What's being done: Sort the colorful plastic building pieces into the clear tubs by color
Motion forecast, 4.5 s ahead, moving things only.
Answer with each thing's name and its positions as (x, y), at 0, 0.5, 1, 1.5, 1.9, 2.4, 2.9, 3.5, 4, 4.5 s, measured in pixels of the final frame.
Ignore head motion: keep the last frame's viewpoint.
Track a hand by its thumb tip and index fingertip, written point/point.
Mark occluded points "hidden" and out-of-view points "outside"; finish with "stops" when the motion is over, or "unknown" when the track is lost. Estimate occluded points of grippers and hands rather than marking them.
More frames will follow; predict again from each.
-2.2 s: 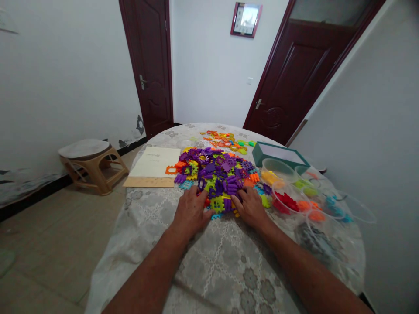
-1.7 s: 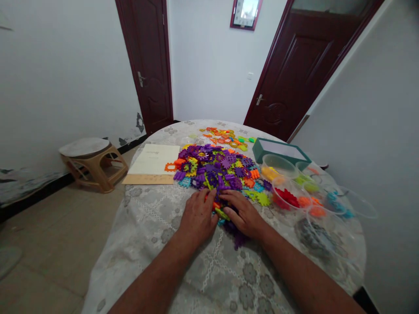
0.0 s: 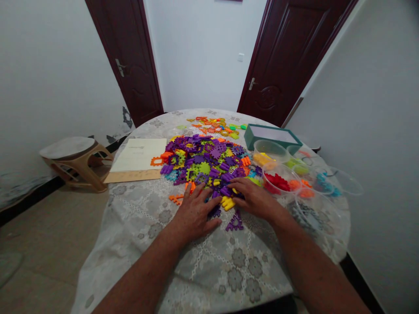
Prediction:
bunch of purple building pieces: hidden (244, 199) (245, 194) (245, 201) (241, 192) (222, 193) (222, 193) (220, 192) (217, 192) (216, 192)
left hand: (218, 221)/(223, 200) (213, 205)/(216, 195) (207, 198)/(209, 188) (212, 218)/(213, 207) (212, 200)/(213, 201) (213, 191)/(217, 194) (219, 192)/(221, 193) (218, 189)/(220, 192) (222, 195)/(221, 190) (219, 200)/(219, 188)
right hand: (234, 198)/(226, 188) (242, 176)/(238, 176) (241, 196)/(238, 195) (243, 204)/(242, 200) (235, 199)/(237, 192) (221, 197)/(224, 189) (218, 199)/(218, 187) (222, 193)/(217, 180) (223, 192)/(216, 180) (220, 195)/(213, 185)

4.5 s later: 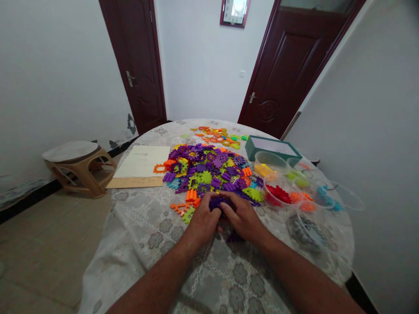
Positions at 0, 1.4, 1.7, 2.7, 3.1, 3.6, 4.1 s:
bunch of purple building pieces: (219, 202) (266, 145) hidden hidden hidden hidden hidden
purple triangle piece: (234, 237) (234, 237) (234, 237) (237, 224) hidden hidden hidden
bunch of purple building pieces: hidden hidden hidden (228, 220) (221, 201) (223, 202) (225, 206)
left hand: (221, 210)/(222, 198) (218, 203)/(220, 203) (214, 199)/(216, 198) (232, 223)/(234, 223) (214, 205)/(216, 206) (222, 206)/(224, 207) (223, 210)/(225, 204)
right hand: (223, 205)/(216, 194) (266, 130)/(268, 132) (261, 133)/(263, 132) (238, 229)/(236, 218) (229, 206)/(230, 200) (231, 201)/(227, 199) (224, 213)/(222, 203)

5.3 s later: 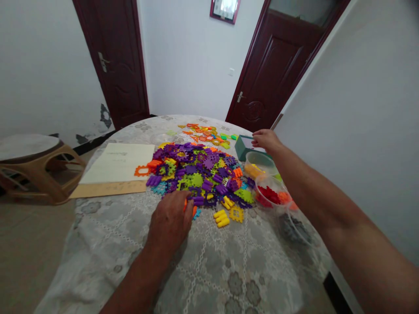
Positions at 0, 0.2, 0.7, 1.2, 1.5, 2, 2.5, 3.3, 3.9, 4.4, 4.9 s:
bunch of purple building pieces: hidden hidden hidden hidden (231, 200) (219, 200) (209, 198) (199, 197) (209, 204) (215, 205) (221, 204)
left hand: (192, 202)/(193, 197) (192, 203)/(192, 199) (194, 205)/(196, 200) (199, 207)/(201, 203) (202, 207)/(204, 203) (216, 213)/(214, 197) (205, 200)/(204, 196) (203, 195)/(196, 187) (209, 204)/(210, 202) (214, 205)/(211, 198) (214, 205)/(215, 199)
right hand: (248, 140)/(250, 137) (240, 162)/(237, 160) (238, 201)/(232, 180) (233, 195)/(230, 190) (231, 194)/(231, 194) (220, 204)/(220, 206) (223, 198)/(221, 207) (242, 208)/(243, 208) (232, 205)/(231, 208) (222, 211)/(216, 203) (222, 210)/(216, 199)

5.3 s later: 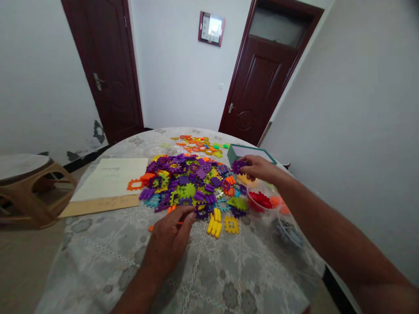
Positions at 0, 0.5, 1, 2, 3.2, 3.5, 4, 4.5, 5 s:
bunch of lime green gear pieces: hidden hidden hidden hidden (187, 209) (195, 214) (202, 217) (183, 201) (177, 202)
left hand: (194, 213)/(197, 211) (189, 212)/(193, 209) (188, 212)/(191, 208) (191, 213)/(195, 210) (189, 212)/(187, 200) (198, 215)/(199, 215) (205, 214)/(204, 206) (182, 204)/(182, 201) (174, 208)/(171, 204)
right hand: (240, 171)/(237, 166) (240, 150)/(245, 147) (231, 201)/(225, 194) (231, 216)/(232, 205) (232, 204)/(227, 198) (216, 209)/(212, 206) (211, 221)/(200, 210) (225, 203)/(219, 193) (225, 191)/(222, 189)

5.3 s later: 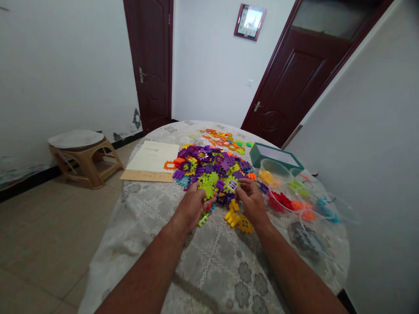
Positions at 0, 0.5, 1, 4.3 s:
bunch of lime green gear pieces: (208, 185) (208, 186) (208, 186) (303, 184)
lime green window piece: (231, 184) (221, 192) hidden hidden
right hand: (237, 187)/(238, 183) (223, 192)/(221, 185) (233, 187)/(228, 178) (321, 172)/(317, 170)

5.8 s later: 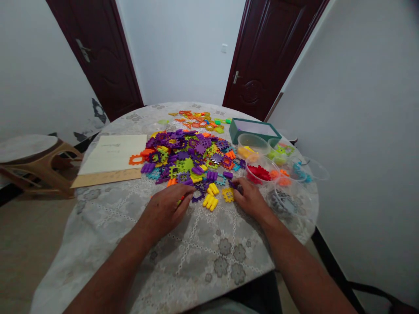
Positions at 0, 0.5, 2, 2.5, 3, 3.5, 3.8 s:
bunch of purple building pieces: hidden hidden (216, 175) (219, 168) (196, 189) (186, 187) (172, 183)
left hand: (190, 196)/(195, 192) (185, 197)/(189, 192) (173, 198)/(180, 188) (175, 198)/(179, 188) (193, 198)/(193, 184) (186, 184)/(187, 182) (173, 178)/(172, 176)
right hand: (236, 191)/(231, 185) (234, 187)/(231, 182) (213, 180)/(213, 177) (217, 175)/(217, 173) (197, 193)/(193, 185) (194, 195)/(189, 176) (205, 189)/(205, 182)

